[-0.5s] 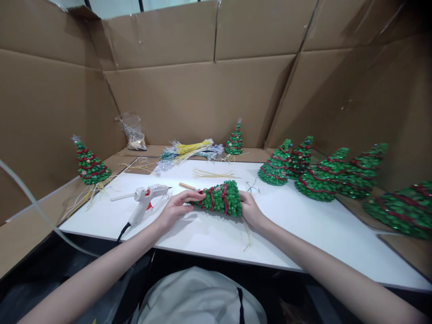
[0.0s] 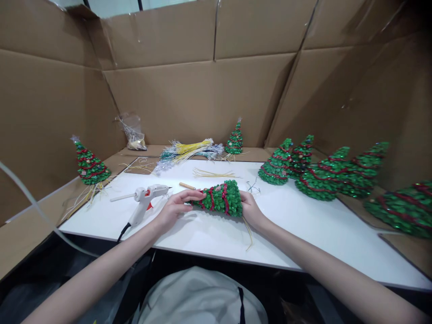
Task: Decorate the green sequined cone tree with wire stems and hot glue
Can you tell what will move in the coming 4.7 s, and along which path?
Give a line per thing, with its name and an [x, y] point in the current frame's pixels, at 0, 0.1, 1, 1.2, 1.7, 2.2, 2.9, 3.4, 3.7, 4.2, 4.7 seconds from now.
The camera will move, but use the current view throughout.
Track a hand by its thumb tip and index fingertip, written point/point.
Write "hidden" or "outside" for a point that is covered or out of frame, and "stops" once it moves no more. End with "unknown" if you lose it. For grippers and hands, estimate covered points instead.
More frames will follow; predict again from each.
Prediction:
left hand: [192, 210]/[202, 195] [192, 210]/[202, 195] [196, 204]/[204, 193] [195, 206]/[207, 197] [194, 210]/[210, 198] [192, 209]/[210, 198] [192, 209]/[207, 196] [193, 213]/[209, 197] [192, 216]/[210, 199] stops

